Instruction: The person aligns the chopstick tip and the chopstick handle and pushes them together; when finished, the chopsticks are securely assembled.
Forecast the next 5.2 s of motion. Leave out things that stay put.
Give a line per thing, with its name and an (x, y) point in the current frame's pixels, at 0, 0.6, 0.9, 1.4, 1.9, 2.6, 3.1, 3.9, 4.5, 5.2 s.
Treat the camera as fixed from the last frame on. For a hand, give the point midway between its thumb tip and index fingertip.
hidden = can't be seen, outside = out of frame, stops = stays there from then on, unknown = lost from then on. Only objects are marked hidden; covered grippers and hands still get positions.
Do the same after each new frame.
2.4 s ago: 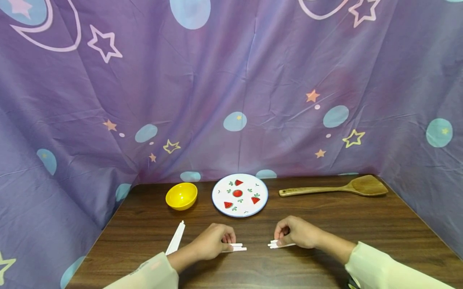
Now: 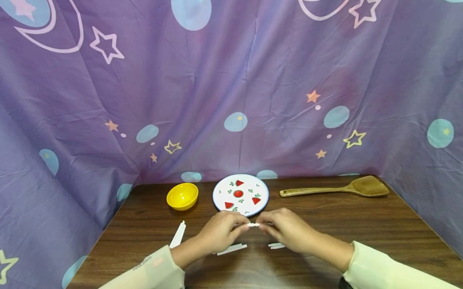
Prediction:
white chopstick handle: (239, 226) (240, 225) (240, 226) (240, 226) (239, 227) (236, 244) (249, 254) (212, 266) (179, 266) (170, 268)
white chopstick tip: (270, 225) (269, 224) (269, 225) (268, 224) (267, 226) (259, 219) (255, 217) (222, 230) (191, 234) (183, 236)
left hand: (256, 225) (257, 223) (258, 224) (258, 225) (258, 225) (254, 234) (261, 231) (228, 245) (199, 250) (194, 251)
right hand: (263, 226) (263, 225) (264, 225) (262, 225) (260, 227) (268, 211) (260, 204) (274, 223) (280, 233) (280, 240)

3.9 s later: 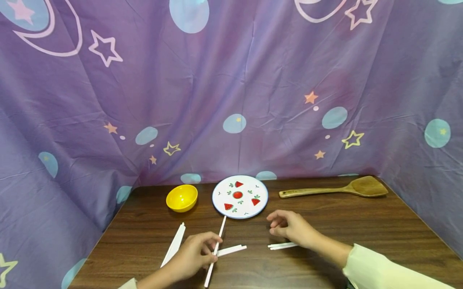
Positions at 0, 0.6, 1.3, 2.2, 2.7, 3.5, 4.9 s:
white chopstick handle: (211, 268) (178, 268) (170, 270) hidden hidden hidden hidden
white chopstick tip: (221, 232) (190, 236) (183, 238) hidden hidden hidden hidden
white chopstick handle: (228, 250) (228, 250) (228, 250) (228, 250) (229, 248) (233, 248) (237, 231)
white chopstick tip: (283, 245) (283, 245) (283, 245) (278, 244) (278, 243) (279, 242) (274, 227)
left hand: (227, 246) (199, 252) (193, 252) (214, 241) (239, 247) (241, 248) (252, 228)
right hand: (274, 224) (279, 234) (279, 241) (281, 244) (282, 244) (281, 243) (272, 227)

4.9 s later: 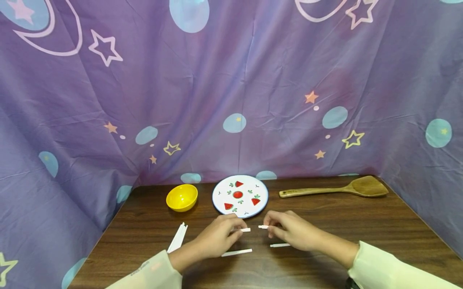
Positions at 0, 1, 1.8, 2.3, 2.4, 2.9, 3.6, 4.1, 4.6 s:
white chopstick handle: (237, 231) (239, 224) (240, 225) (239, 225) (239, 225) (238, 228) (242, 249) (245, 262) (210, 267)
white chopstick tip: (273, 227) (270, 223) (269, 223) (268, 224) (268, 224) (267, 226) (260, 219) (250, 226) (216, 229)
left hand: (252, 228) (256, 222) (258, 223) (258, 224) (257, 223) (258, 226) (258, 236) (258, 236) (225, 244)
right hand: (272, 227) (263, 222) (263, 222) (262, 222) (261, 222) (259, 225) (267, 207) (259, 208) (275, 231)

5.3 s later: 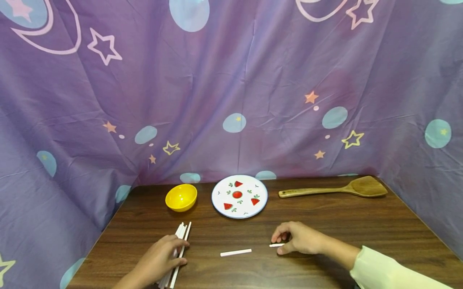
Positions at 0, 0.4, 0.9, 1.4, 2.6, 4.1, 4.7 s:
white chopstick handle: (236, 252) (236, 252) (236, 252) (236, 252) (237, 253) (239, 222) (240, 223)
white chopstick tip: (282, 245) (282, 245) (282, 245) (282, 245) (282, 245) (272, 225) (270, 226)
left hand: (197, 250) (195, 252) (193, 251) (198, 247) (247, 251) (253, 221) (254, 222)
right hand: (280, 245) (279, 245) (281, 245) (280, 245) (280, 244) (268, 222) (266, 221)

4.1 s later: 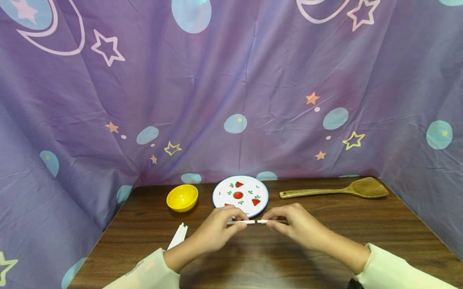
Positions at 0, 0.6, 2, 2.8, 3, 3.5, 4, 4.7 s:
white chopstick handle: (240, 222) (241, 223) (239, 225) (236, 231) (229, 232) (229, 250) (209, 264) (185, 271)
white chopstick tip: (273, 222) (272, 221) (269, 225) (265, 225) (257, 216) (237, 219) (214, 228) (192, 239)
left hand: (254, 222) (255, 222) (257, 225) (252, 226) (247, 226) (243, 239) (220, 261) (198, 272)
right hand: (269, 222) (266, 221) (262, 224) (262, 224) (264, 213) (246, 202) (221, 215) (199, 231)

